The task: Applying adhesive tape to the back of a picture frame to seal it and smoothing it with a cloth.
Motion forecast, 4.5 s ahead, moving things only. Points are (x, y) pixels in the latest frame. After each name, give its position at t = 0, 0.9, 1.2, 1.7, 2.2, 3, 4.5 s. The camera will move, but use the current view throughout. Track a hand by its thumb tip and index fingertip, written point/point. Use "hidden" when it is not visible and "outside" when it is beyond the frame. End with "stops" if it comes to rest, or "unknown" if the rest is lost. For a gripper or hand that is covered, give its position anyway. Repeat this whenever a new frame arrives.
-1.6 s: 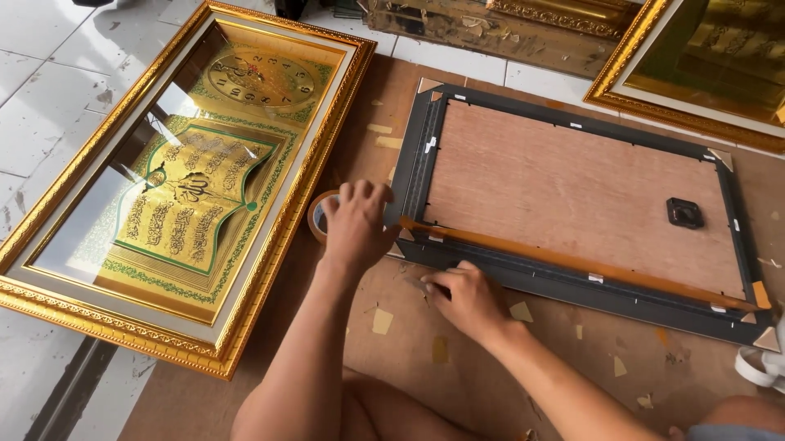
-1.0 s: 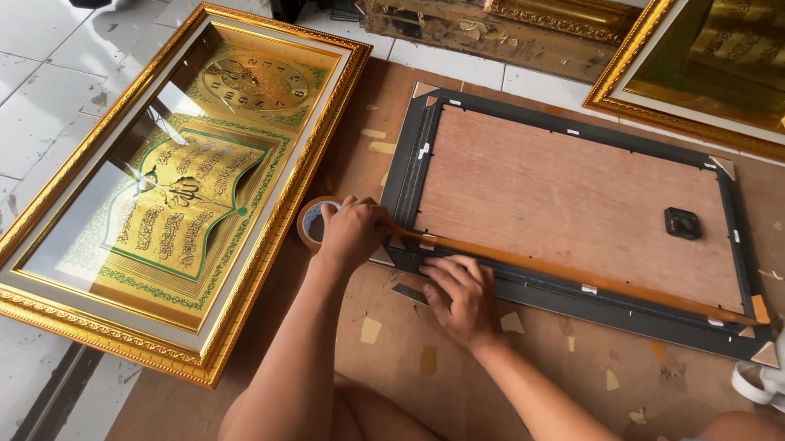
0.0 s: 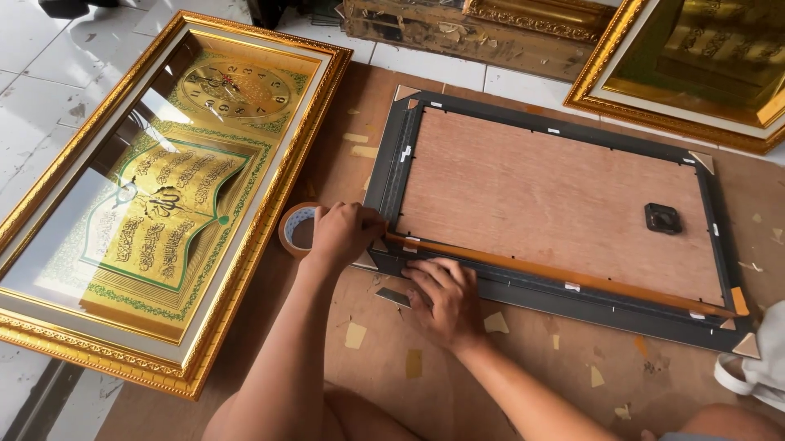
cut strip of brown tape: (559, 274) (565, 274) (565, 276) (556, 275) (539, 276) (548, 282) (556, 280)
left hand: (379, 230)/(378, 232) (398, 228)/(382, 236) (396, 228)/(384, 238) (403, 225)/(385, 229) (398, 223)/(389, 216) (393, 226)/(382, 221) (402, 239)/(388, 218)
right hand: (405, 290)/(403, 275) (402, 293)/(403, 275) (402, 295)/(402, 277) (528, 267)/(523, 260) outside/(781, 316) (733, 312)/(734, 313) (734, 309)/(749, 310)

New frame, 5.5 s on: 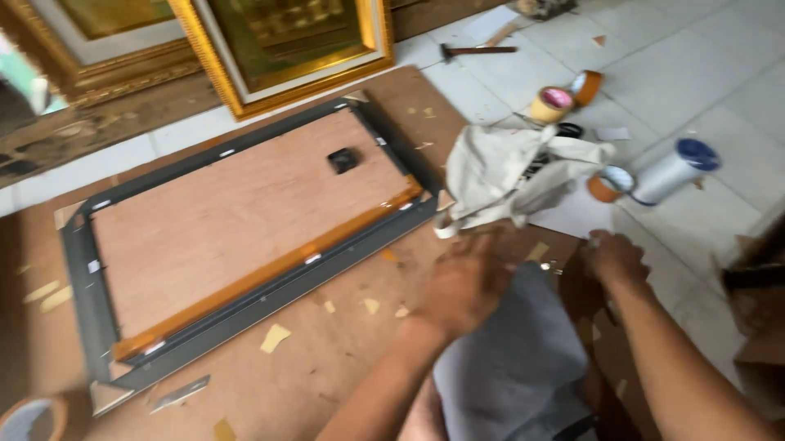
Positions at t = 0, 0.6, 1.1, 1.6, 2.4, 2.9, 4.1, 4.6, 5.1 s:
small white cloth rag: hidden (568, 241) (219, 292) (338, 237) (362, 198) (235, 262) (73, 386) (188, 322) (172, 326)
left hand: (513, 264)/(503, 232) (522, 272)/(507, 219) (222, 326)/(204, 296) (279, 326)/(255, 279) (284, 315)/(252, 269) (237, 307)/(216, 285) (108, 372)/(120, 349) (124, 357)/(115, 356) (106, 366)/(112, 347)
right hand: (586, 248)/(592, 235) (553, 202)/(556, 185) (266, 278)/(249, 281) (382, 212)/(378, 215) (416, 208)/(401, 187) (290, 256)/(295, 259) (108, 356)/(115, 350) (289, 257)/(282, 256) (181, 317)/(172, 321)

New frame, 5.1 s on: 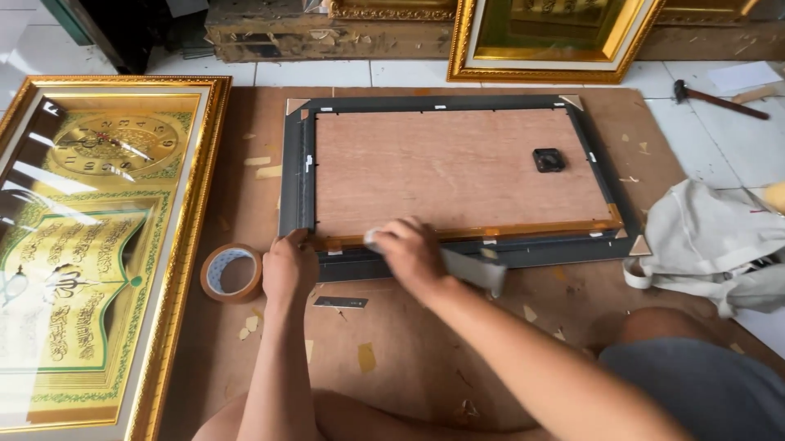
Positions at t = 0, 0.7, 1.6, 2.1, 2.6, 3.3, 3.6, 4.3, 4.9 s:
brown packing tape roll: (233, 273) (233, 273) (258, 258) (235, 270) (236, 263) (232, 256) (379, 209) (446, 228) (450, 228)
small white cloth rag: (448, 261) (520, 262) (604, 292) (606, 267) (640, 354) stops
left hand: (305, 250)/(308, 235) (317, 239)/(306, 234) (293, 266)/(258, 244) (262, 267)/(256, 274) (281, 260)/(261, 264) (261, 259)/(256, 260) (387, 230)/(381, 207) (456, 260)/(449, 255) (458, 264)/(454, 245)
right hand: (375, 240)/(369, 240) (504, 236)/(499, 233) (549, 244)/(539, 245) (632, 228)/(624, 225) (576, 239)/(591, 243) (636, 184)/(619, 196) (523, 312)/(489, 279) (485, 239)/(488, 192) (483, 234)/(483, 208)

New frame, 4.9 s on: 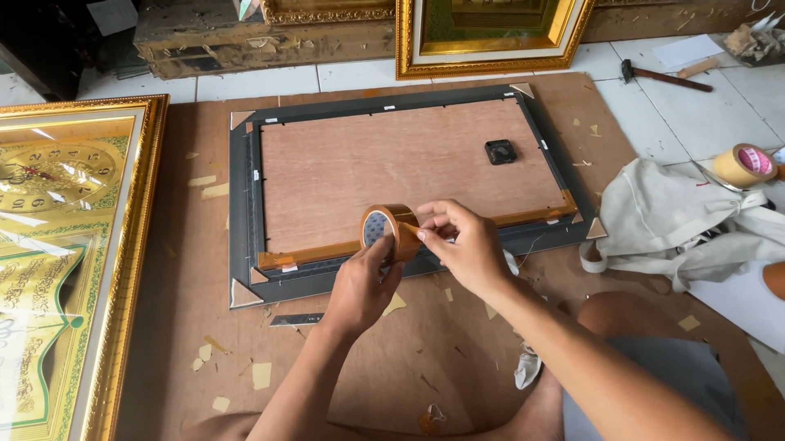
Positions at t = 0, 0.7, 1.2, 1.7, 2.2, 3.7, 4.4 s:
brown packing tape roll: (390, 233) (317, 226) (331, 222) (336, 221) (334, 225) (329, 221) (329, 227)
small white cloth rag: (527, 358) (527, 358) (527, 358) (527, 358) (527, 358) (527, 358) (525, 293)
left hand: (403, 268)/(397, 249) (322, 246)/(323, 209) (327, 232)/(293, 204) (341, 234)/(316, 200) (339, 245)/(320, 207) (333, 238)/(313, 204) (338, 240)/(322, 204)
right hand: (423, 235)/(422, 209) (533, 155)/(537, 159) (587, 186)/(595, 188) (578, 191)/(584, 192) (575, 191)/(584, 196) (575, 197)/(575, 198) (493, 280)/(493, 261)

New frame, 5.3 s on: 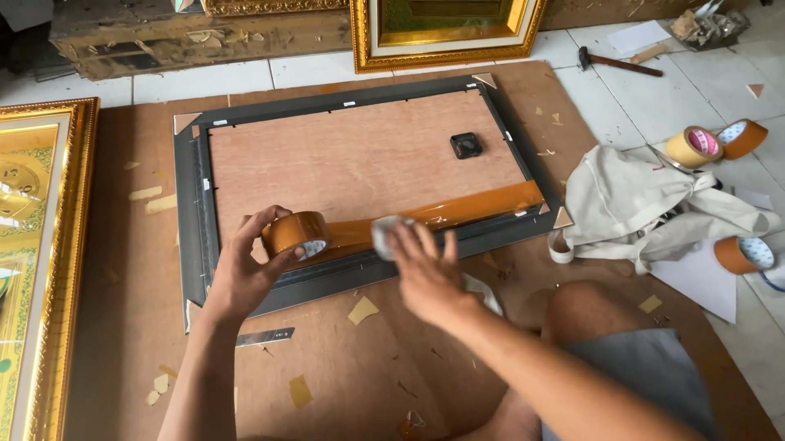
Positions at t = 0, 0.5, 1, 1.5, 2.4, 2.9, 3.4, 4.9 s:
brown packing tape roll: (296, 238) (294, 235) (295, 234) (293, 235) (241, 224) (158, 274) (140, 275) (143, 271)
small white cloth rag: (417, 251) (464, 243) (517, 242) (512, 246) (491, 256) (487, 253) (488, 253) (289, 287)
left hand: (306, 252)/(292, 208) (307, 248)/(292, 207) (305, 245)/(291, 208) (304, 243)/(291, 208) (222, 234)/(231, 201) (142, 290)/(127, 257) (158, 257)/(105, 262) (185, 271)/(115, 264)
right hand: (418, 273)/(392, 233) (448, 241)/(437, 208) (528, 220)/(520, 179) (516, 217)/(514, 191) (492, 228)/(477, 199) (491, 226)/(476, 199) (489, 235)/(477, 200) (264, 306)/(244, 279)

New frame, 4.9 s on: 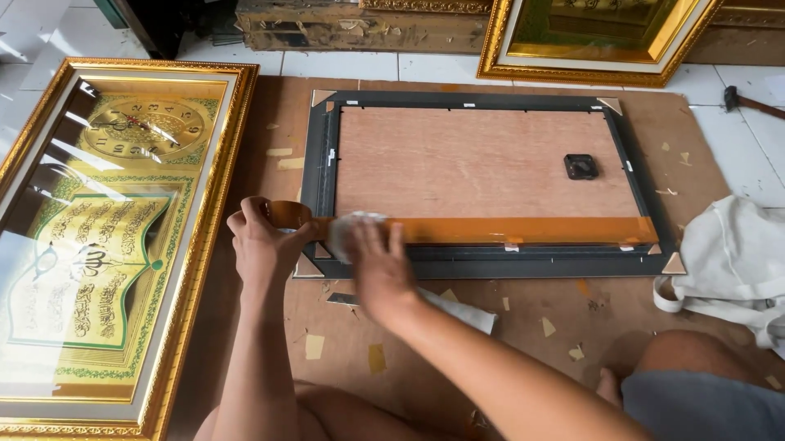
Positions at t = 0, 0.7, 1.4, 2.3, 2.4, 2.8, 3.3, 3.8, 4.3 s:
small white cloth rag: (386, 263) (508, 244) (355, 236) (508, 255) (466, 255) (600, 263) (622, 286) (476, 256) (366, 235)
left hand: (315, 226)/(264, 206) (306, 213)/(270, 200) (304, 215)/(272, 200) (416, 249)/(398, 213) (417, 248)/(400, 213) (418, 249)/(398, 211) (421, 249)/(402, 211) (351, 212)/(342, 193) (309, 219)/(253, 195)
right hand: (370, 274)/(356, 245) (506, 270)/(488, 230) (349, 256)/(325, 222) (486, 267)/(480, 235) (436, 281)/(427, 238) (629, 261)/(624, 224) (653, 254)/(654, 218) (454, 273)/(436, 239) (386, 268)/(363, 248)

